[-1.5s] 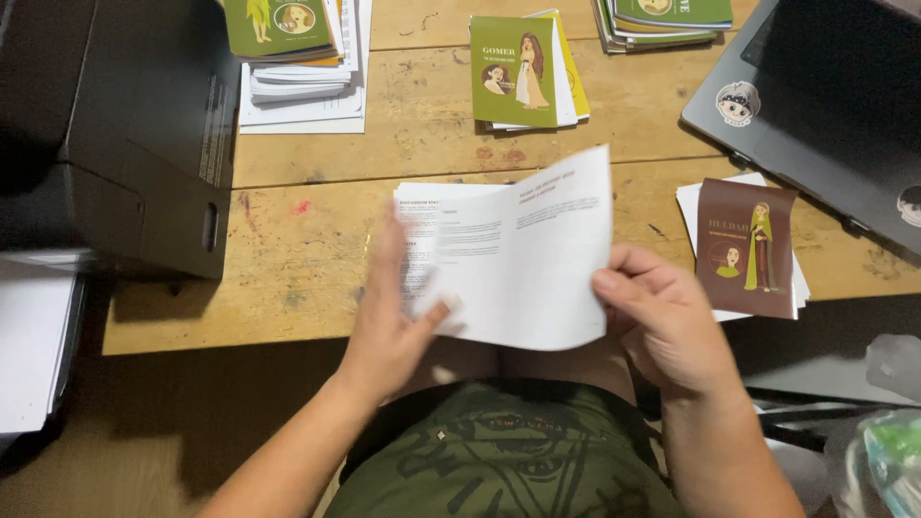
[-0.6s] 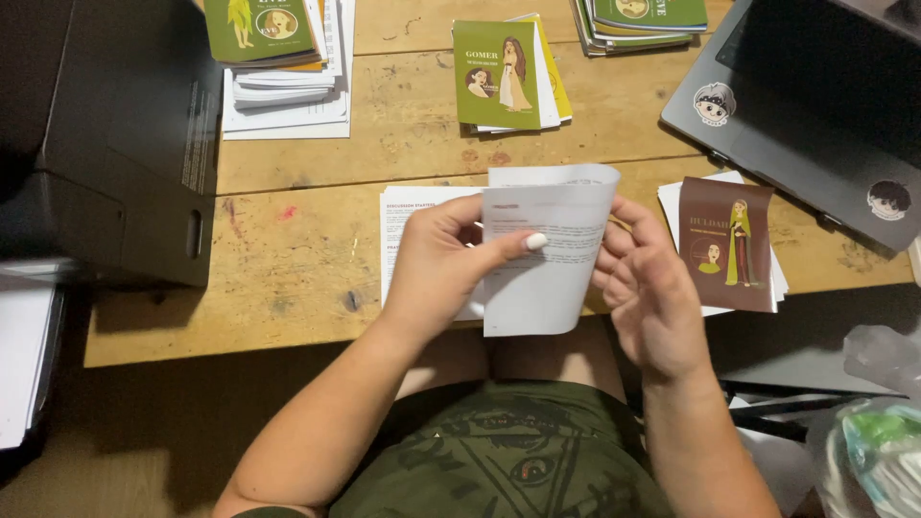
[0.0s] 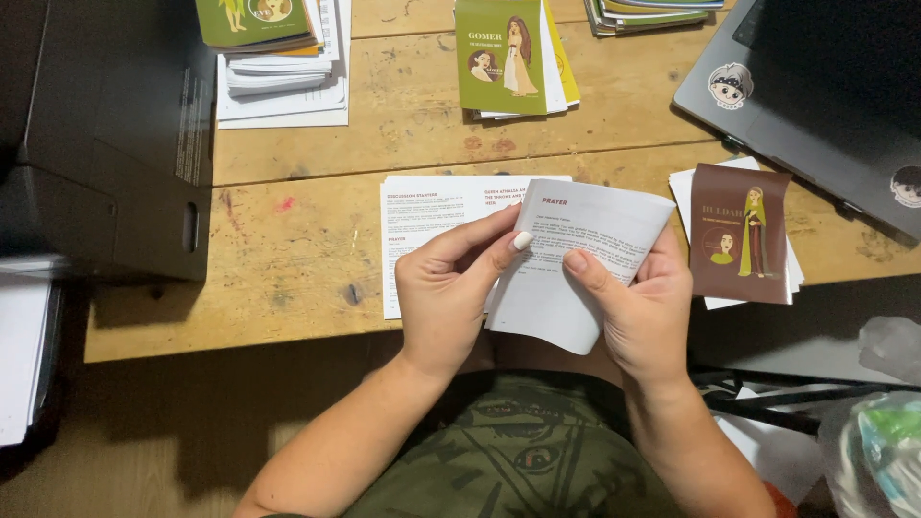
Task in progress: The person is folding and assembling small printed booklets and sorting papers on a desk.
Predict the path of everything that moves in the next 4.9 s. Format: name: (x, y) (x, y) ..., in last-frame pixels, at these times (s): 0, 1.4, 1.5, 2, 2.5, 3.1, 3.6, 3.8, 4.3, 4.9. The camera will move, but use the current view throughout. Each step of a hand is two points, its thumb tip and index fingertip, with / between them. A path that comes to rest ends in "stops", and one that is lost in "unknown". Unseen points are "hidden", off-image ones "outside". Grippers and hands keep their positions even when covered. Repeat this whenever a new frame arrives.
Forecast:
white printed booklet pages (Huldah): (576, 263) (580, 262) (580, 262) (563, 257) (537, 320) (496, 300) (508, 295) (523, 200) (504, 49) (500, 119)
left hand: (528, 234)/(515, 202) (527, 238)/(518, 200) (528, 238)/(519, 200) (503, 224)/(496, 193) (557, 310)/(555, 177) (523, 240)/(502, 243) (496, 201)/(483, 212) (437, 102)/(457, 98) (457, 113)/(458, 73) (607, 316)/(609, 296)
right hand: (567, 247)/(606, 208) (565, 246)/(611, 212) (566, 244)/(612, 212) (575, 235)/(597, 220) (564, 286)/(570, 284) (552, 349)/(557, 360) (546, 357)/(588, 243) (574, 227)/(606, 246) (496, 132)/(488, 100) (686, 286)/(709, 261)

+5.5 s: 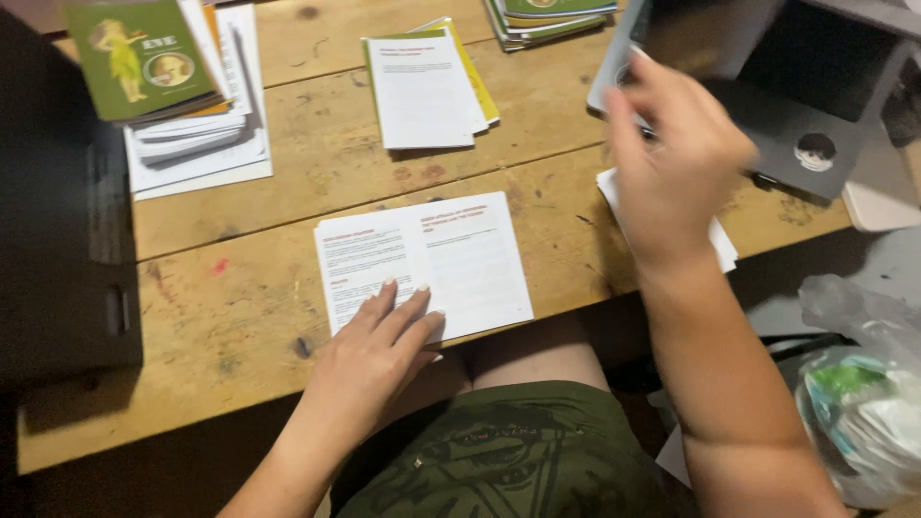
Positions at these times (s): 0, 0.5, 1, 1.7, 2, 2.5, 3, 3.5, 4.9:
brown Huldah cover: (688, 36) (403, 72) (399, 88) stops
white printed booklet pages (Queen Athaliah): (424, 270) (424, 270) (411, 271) (474, 282) (479, 320) (497, 286) stops
left hand: (430, 349)/(432, 322) (429, 334)/(420, 325) (428, 336)/(432, 325) (390, 297)/(425, 259) (453, 310)/(464, 281) (451, 281)/(388, 221) (443, 280)/(426, 244) (437, 279)/(426, 240) (434, 279)/(421, 243)
right hand: (616, 82)/(624, 79) (368, 126)/(408, 131) (555, 250)/(506, 266) (558, 270)/(547, 229) (486, 317)/(446, 301) (504, 269)/(524, 217) (497, 273)/(526, 230) (488, 276)/(523, 230) (491, 272)/(517, 242)

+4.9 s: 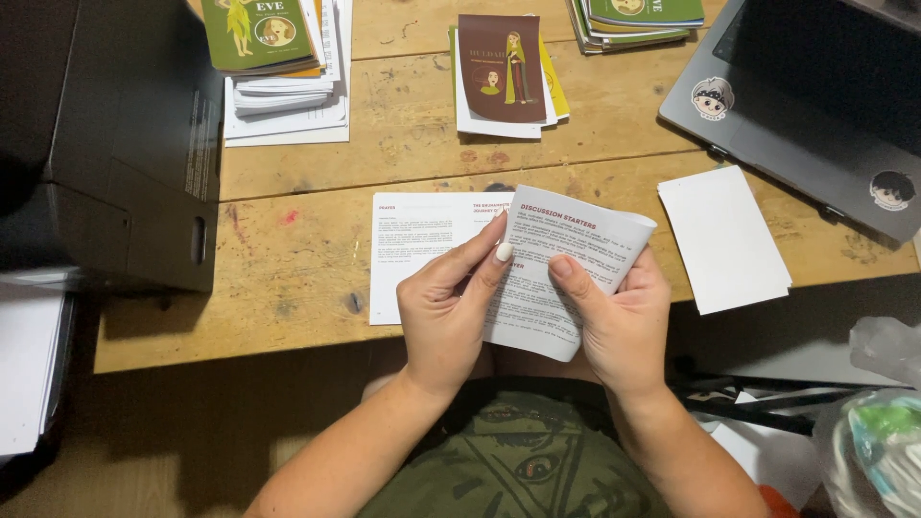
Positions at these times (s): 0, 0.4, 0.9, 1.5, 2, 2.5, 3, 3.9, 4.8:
white printed booklet pages (Queen Athaliah): (561, 270) (548, 266) (500, 404) (357, 328) (557, 199) (577, 131) (496, 82) (501, 135) (501, 135)
beige Queen Athaliah cover with white back: (724, 239) (724, 239) (724, 239) (724, 239) (724, 239) (724, 239) (724, 224) (495, 59) (499, 80)
left hand: (505, 249)/(499, 213) (485, 245)/(463, 200) (506, 294)/(552, 277) (388, 222)/(419, 218) (487, 168)/(492, 176) (521, 161)/(498, 138) (469, 91)/(454, 79) (444, 111)/(438, 79) (516, 300)/(525, 289)
right hand: (555, 254)/(583, 231) (562, 248)/(579, 233) (533, 341)/(553, 343) (502, 420)/(513, 418) (528, 271)/(524, 282) (539, 257)/(546, 247) (672, 256)/(707, 235) (533, 56)/(537, 68) (593, 242)/(581, 254)

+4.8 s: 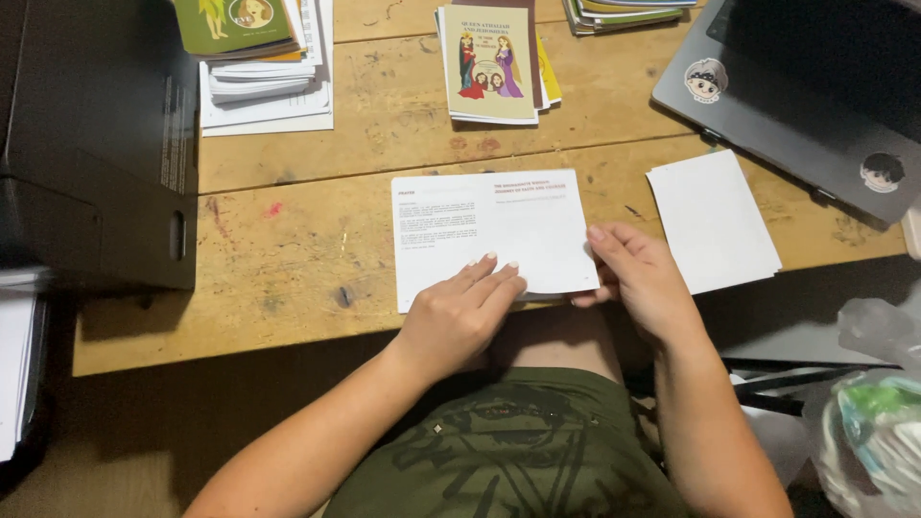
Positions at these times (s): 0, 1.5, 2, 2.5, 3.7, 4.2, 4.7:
white printed booklet pages (Shunammite Woman): (492, 236) (500, 210) (498, 214) (503, 219) (512, 230) (535, 212) (540, 252)
left hand: (512, 291)/(520, 279) (540, 243)/(521, 248) (527, 225)/(517, 239) (533, 240)/(512, 240) (515, 237)/(514, 243) (436, 216)/(358, 172) (464, 233)/(490, 217)
right hand: (588, 229)/(576, 242) (547, 248)/(542, 224) (522, 266)/(520, 224) (533, 254)/(527, 231) (586, 222)/(606, 187) (614, 201)/(604, 197) (608, 215)/(569, 199)

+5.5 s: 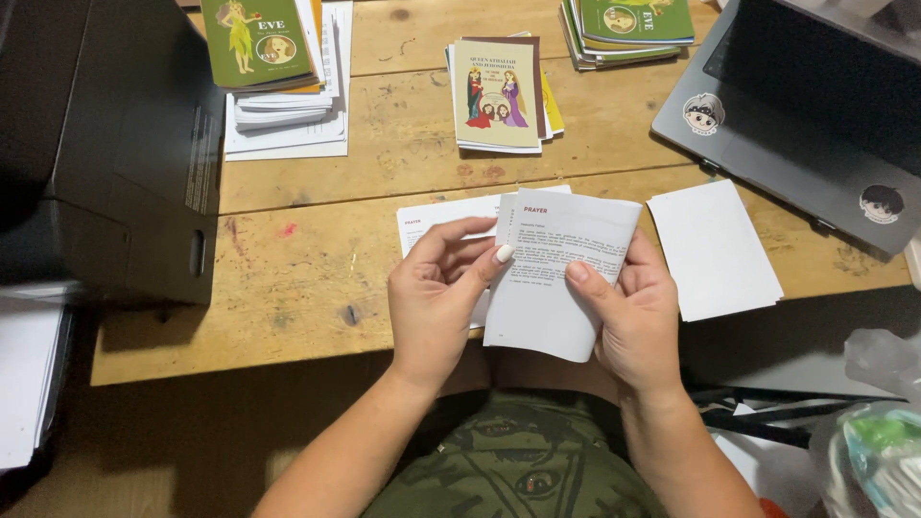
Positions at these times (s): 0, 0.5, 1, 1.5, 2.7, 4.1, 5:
white printed booklet pages (Shunammite Woman): (558, 273) (554, 278) (554, 282) (555, 283) (552, 287) (504, 285) (487, 422)
left hand: (509, 250)/(491, 220) (508, 257)/(497, 230) (514, 260)/(502, 227) (513, 260)/(501, 227) (508, 263)/(496, 233) (452, 260)/(426, 224) (533, 370)/(507, 376)
right hand: (568, 262)/(589, 222) (556, 273)/(584, 234) (555, 277)/(588, 233) (557, 277)/(588, 236) (551, 275)/(577, 244) (551, 281)/(551, 298) (510, 400)/(504, 366)

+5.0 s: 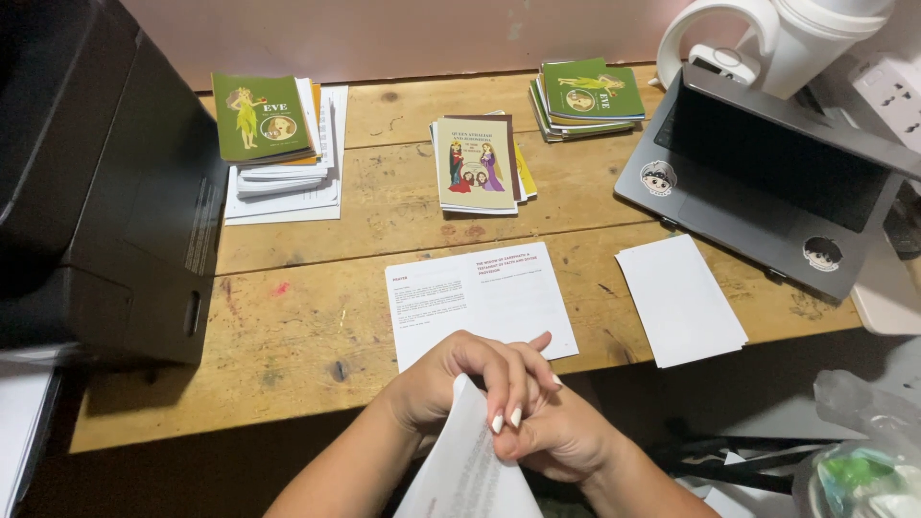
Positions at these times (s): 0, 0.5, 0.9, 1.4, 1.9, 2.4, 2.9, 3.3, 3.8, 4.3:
white printed booklet pages (Shunammite Woman): (472, 468) (519, 290) (532, 289) (534, 257) (522, 280) (520, 278) (478, 256) (465, 206) (436, 161) (437, 174)
dark teal Shunammite Woman cover with white back: (681, 299) (681, 299) (681, 299) (681, 299) (672, 287) (685, 280) (526, 271) (504, 242) (469, 146) (471, 163)
left hand: (512, 412)/(489, 419) (463, 278)/(461, 276) (426, 242)/(434, 253) (488, 286)/(489, 259) (493, 290)/(486, 260) (488, 288)/(488, 263) (485, 278)/(481, 259) (459, 241)/(457, 215) (488, 393)/(483, 333) (468, 385)/(468, 346)
right hand: (494, 445)/(489, 412) (509, 364)/(502, 331) (507, 339)/(506, 346) (526, 334)/(544, 336) (636, 318)/(664, 307) (714, 296)/(715, 294) (565, 285)/(563, 279) (524, 264)/(552, 225) (488, 154)/(511, 120) (536, 307)/(563, 268)

